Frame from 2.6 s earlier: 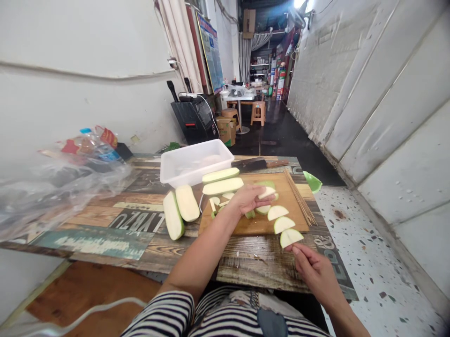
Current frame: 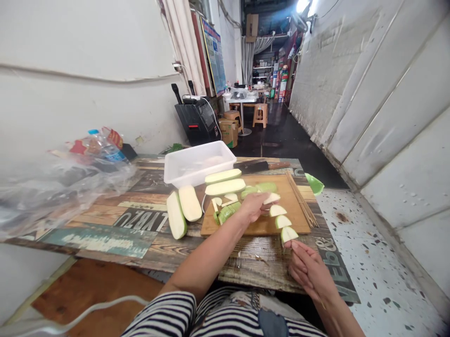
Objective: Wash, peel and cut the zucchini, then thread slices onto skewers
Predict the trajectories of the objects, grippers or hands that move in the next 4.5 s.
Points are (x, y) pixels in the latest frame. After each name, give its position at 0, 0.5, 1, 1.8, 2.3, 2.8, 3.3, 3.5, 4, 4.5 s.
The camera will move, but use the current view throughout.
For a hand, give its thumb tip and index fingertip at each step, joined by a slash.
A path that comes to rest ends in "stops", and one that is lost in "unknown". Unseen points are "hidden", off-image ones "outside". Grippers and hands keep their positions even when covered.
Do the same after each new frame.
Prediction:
bamboo skewer with zucchini slices: (283, 223) (281, 219) (279, 219) (279, 215) (230, 172) (196, 173) hidden hidden hidden hidden
half-moon zucchini slice: (271, 198) (272, 198) (272, 199) (271, 196) (214, 166) (186, 177) hidden hidden hidden hidden
left hand: (270, 194)/(276, 198) (272, 194)/(276, 197) (271, 195)/(274, 198) (271, 194)/(273, 193) (221, 205)/(222, 196) (225, 214)/(230, 202) (226, 212)/(233, 204) (239, 207)/(246, 199) (270, 194)/(272, 193) (280, 202)/(282, 205)
right hand: (291, 243)/(282, 246) (290, 242)/(282, 245) (286, 244)/(282, 246) (289, 245)/(284, 238) (249, 180)/(245, 182) (209, 168)/(210, 169) (250, 155)/(251, 158) (298, 185)/(300, 191) (305, 202)/(306, 209) (311, 204)/(314, 210)

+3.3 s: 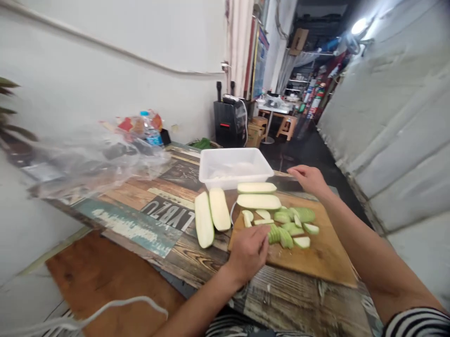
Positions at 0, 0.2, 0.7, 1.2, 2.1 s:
left hand: (268, 237)/(276, 229) (283, 235)/(291, 227) (315, 227)/(316, 226) (328, 241)/(327, 244) (319, 230)/(321, 229)
right hand: (293, 174)/(290, 176) (343, 222)/(343, 229) (348, 244)/(347, 253) (357, 250)/(361, 259) (354, 245)/(358, 253)

